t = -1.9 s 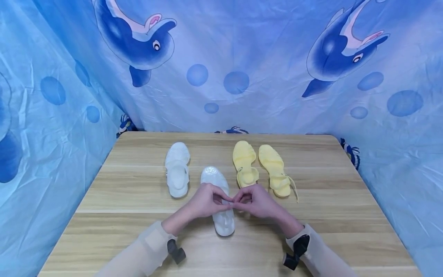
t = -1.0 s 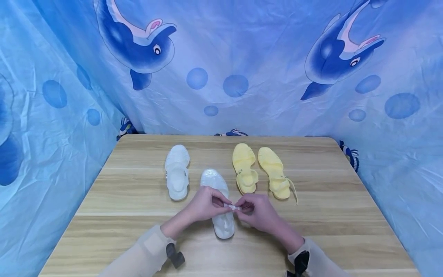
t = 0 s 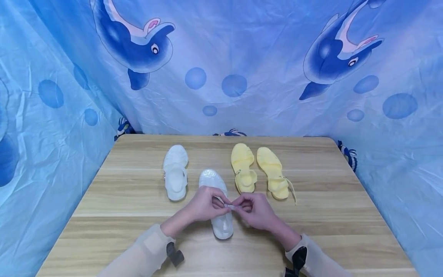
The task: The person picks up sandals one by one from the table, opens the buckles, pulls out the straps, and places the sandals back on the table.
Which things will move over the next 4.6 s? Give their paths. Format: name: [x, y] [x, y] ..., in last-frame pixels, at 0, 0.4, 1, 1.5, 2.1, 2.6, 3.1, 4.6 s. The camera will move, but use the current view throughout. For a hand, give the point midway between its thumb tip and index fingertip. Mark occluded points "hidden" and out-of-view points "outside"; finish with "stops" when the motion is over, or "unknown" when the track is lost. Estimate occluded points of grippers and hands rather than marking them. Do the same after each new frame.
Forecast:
white sandal: [217, 204] [217, 204] [217, 203] [217, 204] [219, 203] [218, 203] [216, 193] [213, 192]
left hand: [227, 210] [228, 210] [227, 210] [227, 210] [223, 191] [213, 177] [209, 168] [218, 190]
right hand: [229, 210] [228, 209] [228, 209] [229, 210] [229, 209] [221, 219] [217, 208] [227, 199]

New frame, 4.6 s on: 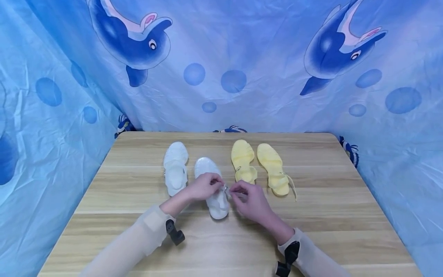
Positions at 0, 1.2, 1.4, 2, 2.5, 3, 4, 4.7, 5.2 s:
left hand: [218, 187] [215, 191] [214, 187] [212, 199] [215, 200] [213, 199] stops
right hand: [227, 195] [215, 194] [218, 192] [221, 194] [213, 198] stops

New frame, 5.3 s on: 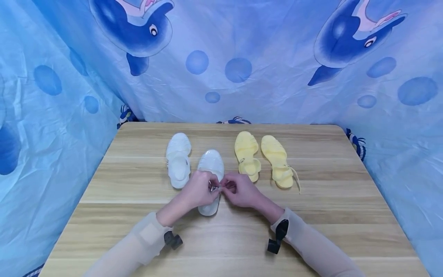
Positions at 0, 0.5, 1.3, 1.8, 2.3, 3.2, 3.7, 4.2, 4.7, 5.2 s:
white sandal: [210, 183] [210, 183] [210, 183] [210, 183] [209, 182] [211, 182] [214, 165] [210, 159] stops
left hand: [213, 191] [214, 191] [214, 192] [214, 191] [214, 190] [210, 148] [207, 136] [207, 136] [235, 149] [240, 155]
right hand: [216, 190] [218, 190] [219, 191] [219, 192] [224, 194] [204, 207] [207, 185] [203, 175] [247, 155] [239, 168]

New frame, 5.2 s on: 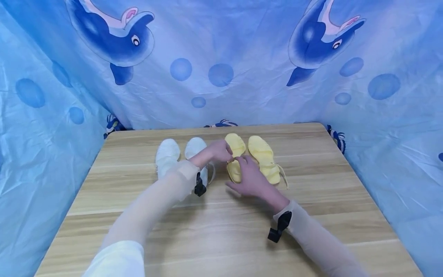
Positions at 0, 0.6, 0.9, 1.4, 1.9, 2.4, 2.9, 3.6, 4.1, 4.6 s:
yellow sandal: [236, 158] [236, 158] [235, 166] [238, 183] stops
left hand: [228, 156] [226, 143] [228, 150] [229, 168] [230, 193] [233, 192] [231, 194] stops
right hand: [228, 169] [231, 172] [230, 182] [231, 203] [234, 194] stops

